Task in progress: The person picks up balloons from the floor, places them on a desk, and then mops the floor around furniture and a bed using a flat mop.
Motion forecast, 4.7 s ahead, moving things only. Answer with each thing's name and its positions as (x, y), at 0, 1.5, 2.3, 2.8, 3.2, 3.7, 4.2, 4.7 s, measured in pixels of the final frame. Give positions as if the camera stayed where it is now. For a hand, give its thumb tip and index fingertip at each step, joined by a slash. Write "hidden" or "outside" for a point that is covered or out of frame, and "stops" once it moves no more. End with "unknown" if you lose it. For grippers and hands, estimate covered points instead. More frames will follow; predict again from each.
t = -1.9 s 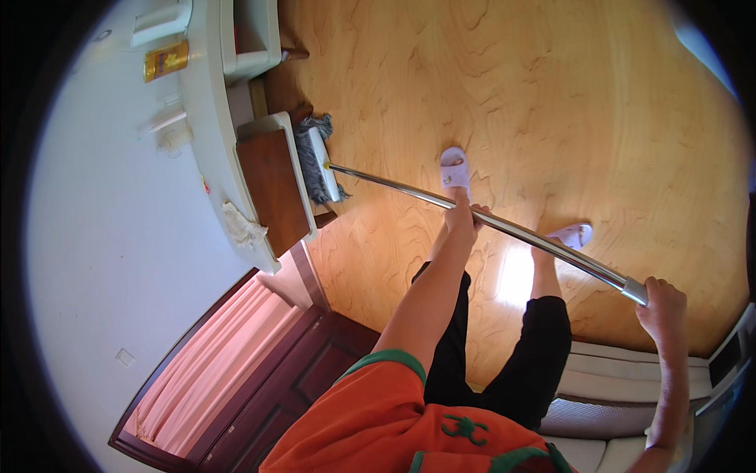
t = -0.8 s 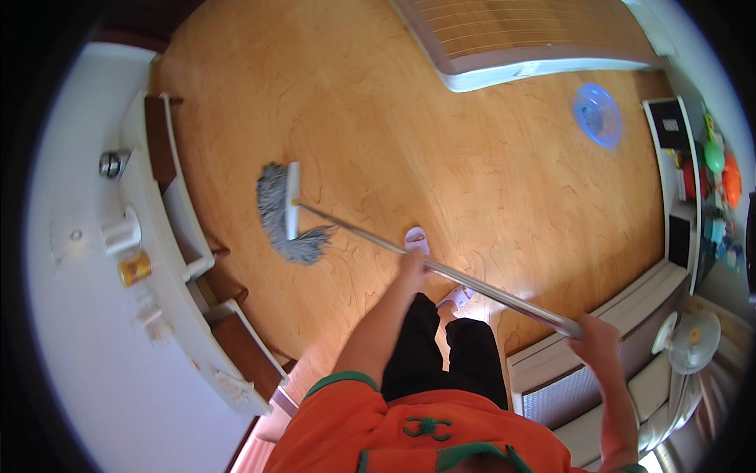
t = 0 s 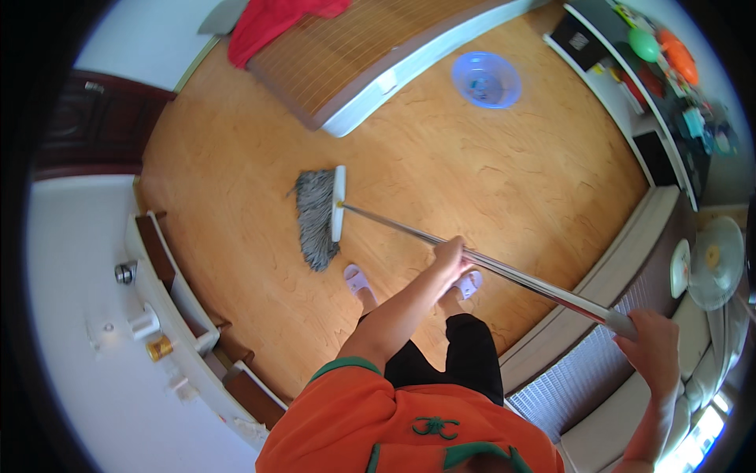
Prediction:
gray string mop with metal handle: (425, 238) (591, 135) (541, 147) (511, 183) (539, 97) (581, 34) (587, 9) outside
translucent blue plastic basin: (487, 80) (487, 80) (446, 106) (397, 179) (401, 191) stops
left hand: (462, 241)/(462, 245) (589, 187)/(584, 188) (545, 202)/(531, 197) (527, 263)/(519, 264) (553, 147)/(546, 147) (597, 79)/(595, 82) (598, 43)/(597, 44) (577, 1)/(574, 1)
right hand: (622, 339)/(634, 329) (620, 302)/(621, 312) (600, 361)/(600, 363) (606, 384)/(611, 386) (622, 270)/(628, 279) (693, 120)/(690, 138) (669, 57)/(670, 67) outside

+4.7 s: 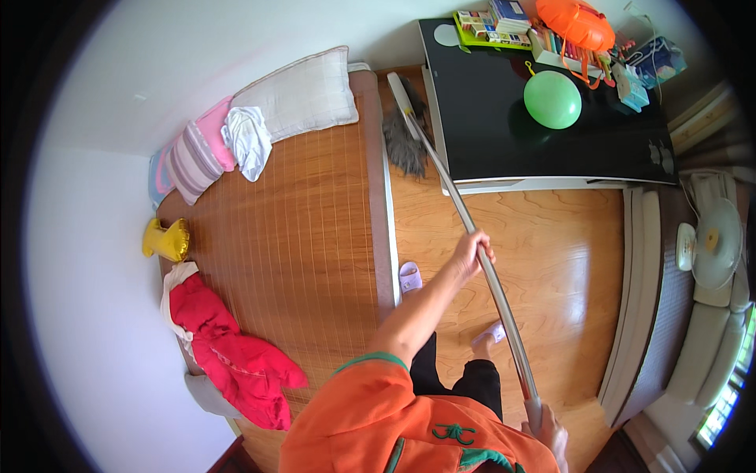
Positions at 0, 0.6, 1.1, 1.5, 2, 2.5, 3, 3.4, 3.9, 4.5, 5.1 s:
gray string mop with metal handle: (465, 219) (451, 251) (459, 216) (420, 161) (447, 251) (502, 367) (545, 381) (590, 349) (617, 332) (625, 364) (594, 461)
left hand: (487, 235)/(484, 241) (479, 294)/(476, 302) (483, 244)/(480, 250) (438, 173)/(435, 177) (466, 269)/(465, 274) (508, 371)/(506, 373) (536, 374)/(535, 377) (563, 356)/(564, 356) (598, 355)/(595, 354) (610, 371)/(606, 365) outside

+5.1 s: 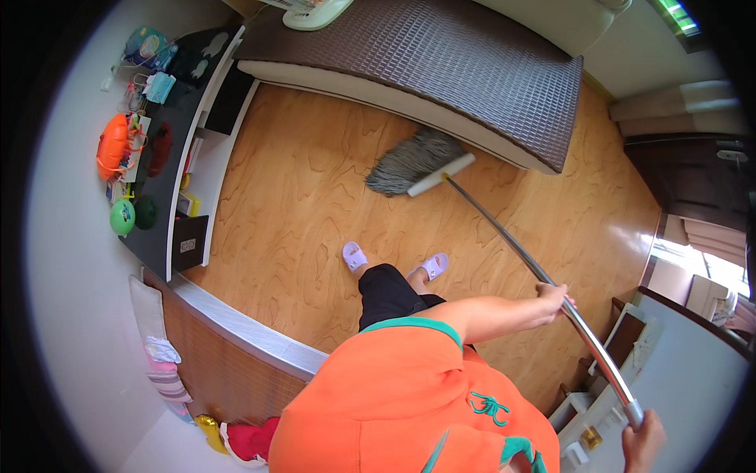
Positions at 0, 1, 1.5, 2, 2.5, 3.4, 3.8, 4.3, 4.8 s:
gray string mop with metal handle: (529, 263) (306, 241) (335, 285) (530, 281) (541, 270) (431, 321) (559, 287) (629, 314) (599, 336)
left hand: (565, 288)/(562, 292) (356, 222)/(359, 224) (363, 268)/(365, 271) (561, 274)/(565, 278) (585, 258)/(586, 260) (423, 289)/(425, 295) (563, 277)/(562, 280) (644, 317)/(642, 318) (627, 330)/(627, 332)
right hand: (642, 424)/(650, 424) (493, 275)/(495, 264) (494, 322)/(494, 314) (681, 328)/(684, 322) (717, 288)/(719, 281) (565, 333)/(569, 331) (635, 352)/(643, 347) (691, 388)/(698, 383) (700, 372)/(705, 369)

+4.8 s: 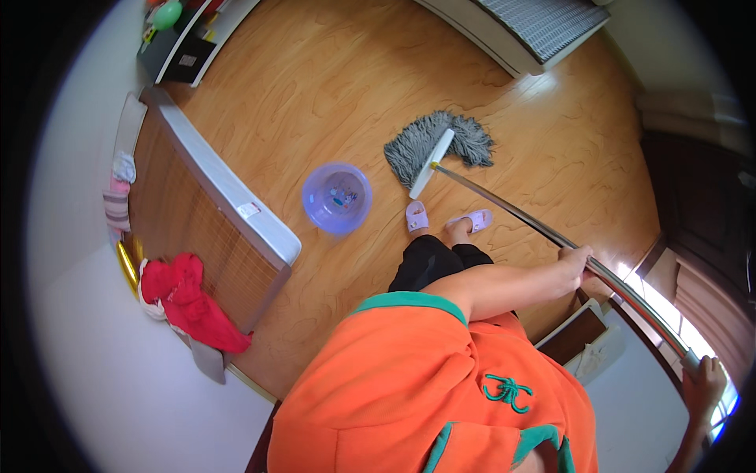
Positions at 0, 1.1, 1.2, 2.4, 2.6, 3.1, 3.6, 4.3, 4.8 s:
gray string mop with metal handle: (546, 232) (551, 297) (557, 306) (450, 229) (512, 223) (634, 244) (655, 168) (651, 154) (610, 262)
translucent blue plastic basin: (337, 199) (337, 199) (337, 199) (276, 171) (258, 167) stops
left hand: (590, 250)/(590, 254) (576, 299)/(576, 302) (584, 309)/(584, 312) (446, 219)/(447, 222) (496, 214)/(498, 217) (626, 255)/(626, 258) (642, 192)/(641, 193) (641, 175)/(640, 176) (605, 310)/(602, 309)
right hand: (693, 371)/(704, 366) (634, 407)/(643, 403) (644, 408)/(652, 405) (574, 299)/(583, 295) (621, 302)/(629, 297) (674, 350)/(683, 344) (672, 289)/(668, 283) (667, 269)/(660, 267) (614, 373)/(613, 375)

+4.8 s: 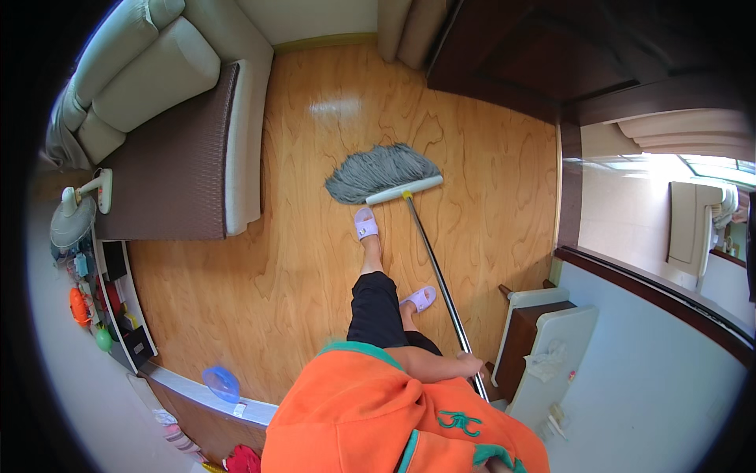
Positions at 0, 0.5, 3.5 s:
gray string mop with metal handle: (449, 307) (423, 189) (331, 250)
dark wooden door with metal lock: (561, 59) (561, 59) (528, 69)
left hand: (476, 361)/(472, 361) (440, 239)/(438, 242) (339, 230)/(342, 229)
right hand: (504, 437)/(512, 432) (484, 381)/(492, 378) (633, 42)/(638, 33)

